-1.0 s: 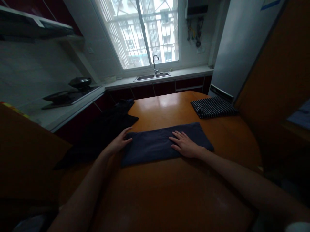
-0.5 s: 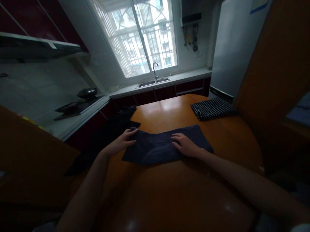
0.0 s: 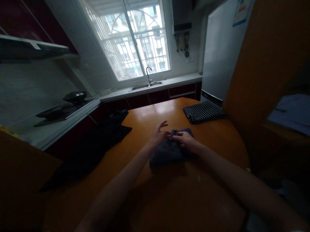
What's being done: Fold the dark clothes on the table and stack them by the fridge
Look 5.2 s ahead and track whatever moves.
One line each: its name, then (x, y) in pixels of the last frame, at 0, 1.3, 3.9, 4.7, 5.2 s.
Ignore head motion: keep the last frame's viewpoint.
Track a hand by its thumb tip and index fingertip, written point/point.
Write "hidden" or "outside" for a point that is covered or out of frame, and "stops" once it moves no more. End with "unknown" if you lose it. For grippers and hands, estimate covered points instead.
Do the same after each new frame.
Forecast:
gray-blue folded garment: (170, 151) (182, 143) hidden (199, 109) (203, 107)
left hand: (170, 133)/(168, 122) (179, 149)/(180, 141) (168, 140)/(170, 138) stops
right hand: (171, 137)/(172, 136) (189, 131)/(190, 123) unknown

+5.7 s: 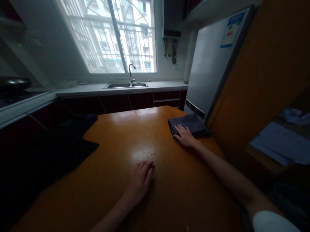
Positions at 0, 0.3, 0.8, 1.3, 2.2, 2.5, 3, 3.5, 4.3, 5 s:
black polo shirt: (41, 161) (41, 161) (41, 161) (41, 161) outside (57, 176) (58, 171) (68, 219) (79, 231) outside
left hand: (151, 169)/(154, 164) (151, 169)/(154, 164) (152, 171)/(154, 166) (154, 173)/(156, 166) (62, 172)/(72, 169) (125, 155)/(129, 156) outside/(0, 179) outside/(18, 227) (86, 185)/(93, 179) (107, 174)/(104, 178)
right hand: (176, 132)/(175, 126) (181, 127)/(182, 124) (188, 120)/(190, 117) (167, 145)/(165, 136) (163, 158)/(162, 152) (164, 155)/(163, 149) (165, 154)/(163, 149) (136, 186)/(128, 175) (140, 185)/(131, 184) (132, 188)/(131, 188)

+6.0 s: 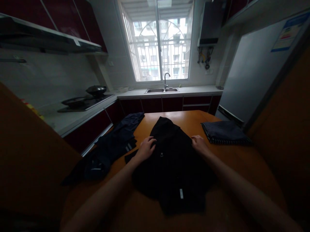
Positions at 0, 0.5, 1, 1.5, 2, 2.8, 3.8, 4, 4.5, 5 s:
black polo shirt: (174, 161) (170, 179) (168, 192) (175, 173) (173, 171) (169, 181) (167, 187) (170, 182) (173, 177) (174, 172)
left hand: (155, 145)/(156, 142) (138, 188)/(141, 187) (154, 142)/(153, 138) (151, 126)/(154, 119) (159, 146)/(162, 139) (171, 175)/(175, 167) (175, 164)/(178, 159) (179, 168)/(181, 163) (151, 160)/(153, 158) (140, 158)/(143, 157)
right hand: (192, 140)/(190, 139) (200, 177)/(193, 171) (181, 158)/(182, 157) (198, 115)/(197, 112) (185, 145)/(184, 138) (199, 187)/(192, 181) (218, 162)/(216, 160) (238, 175)/(234, 167) (205, 145)/(203, 144) (195, 124)/(197, 123)

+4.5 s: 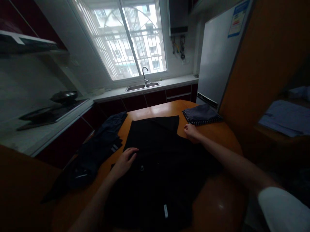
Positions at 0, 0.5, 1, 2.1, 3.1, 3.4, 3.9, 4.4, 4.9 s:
black polo shirt: (160, 162) (161, 159) (160, 155) (165, 163) (165, 166) (166, 167) (166, 166) (167, 165) (165, 167)
left hand: (137, 154)/(139, 151) (127, 155)/(129, 153) (137, 162)/(140, 153) (144, 229)/(152, 198) (119, 190)/(115, 184) (126, 171)/(124, 162) (145, 169)/(145, 158) (136, 159)/(134, 152) (142, 179)/(146, 164)
right hand: (185, 129)/(184, 129) (176, 113)/(178, 112) (174, 133)/(173, 127) (214, 179)/(204, 171) (213, 157)/(216, 153) (206, 147)/(205, 146) (189, 160)/(189, 149) (189, 146)/(191, 138) (192, 163)/(188, 151)

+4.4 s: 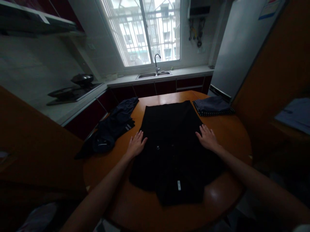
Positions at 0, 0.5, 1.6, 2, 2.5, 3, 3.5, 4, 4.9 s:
left hand: (146, 137)/(144, 131) (152, 152)/(155, 141) (158, 163)/(161, 158) (140, 177)/(152, 172) (156, 175)/(154, 156) (161, 211)/(169, 184) (161, 195)/(172, 184) (162, 170)/(164, 161) (135, 184)/(148, 179)
right hand: (195, 132)/(199, 126) (197, 146)/(194, 136) (198, 157)/(199, 159) (204, 170)/(195, 164) (197, 165)/(194, 158) (206, 195)/(195, 189) (203, 189)/(195, 185) (197, 167)/(192, 159) (224, 175)/(212, 173)

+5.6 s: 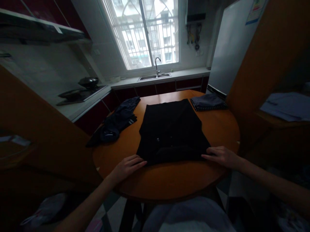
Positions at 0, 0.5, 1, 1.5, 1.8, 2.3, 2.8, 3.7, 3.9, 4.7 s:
black polo shirt: (171, 133) (171, 137) (170, 128) (169, 128) (170, 129) (170, 126) (170, 129) (170, 131) stops
left hand: (139, 166)/(147, 163) (134, 164)/(138, 165) (150, 126)/(147, 130) (152, 122)/(150, 126) (160, 126)/(157, 128) (140, 139)/(138, 144) (137, 151)/(134, 155) (146, 129)/(143, 125) (143, 134)/(140, 131) (149, 132)/(149, 128)
right hand: (212, 156)/(201, 156) (221, 154)/(219, 160) (191, 120)/(194, 122) (186, 118)/(186, 118) (180, 121)/(181, 122) (201, 128)/(203, 132) (208, 132)/(210, 135) (198, 118)/(197, 117) (196, 123)/(198, 125) (193, 124)/(193, 122)

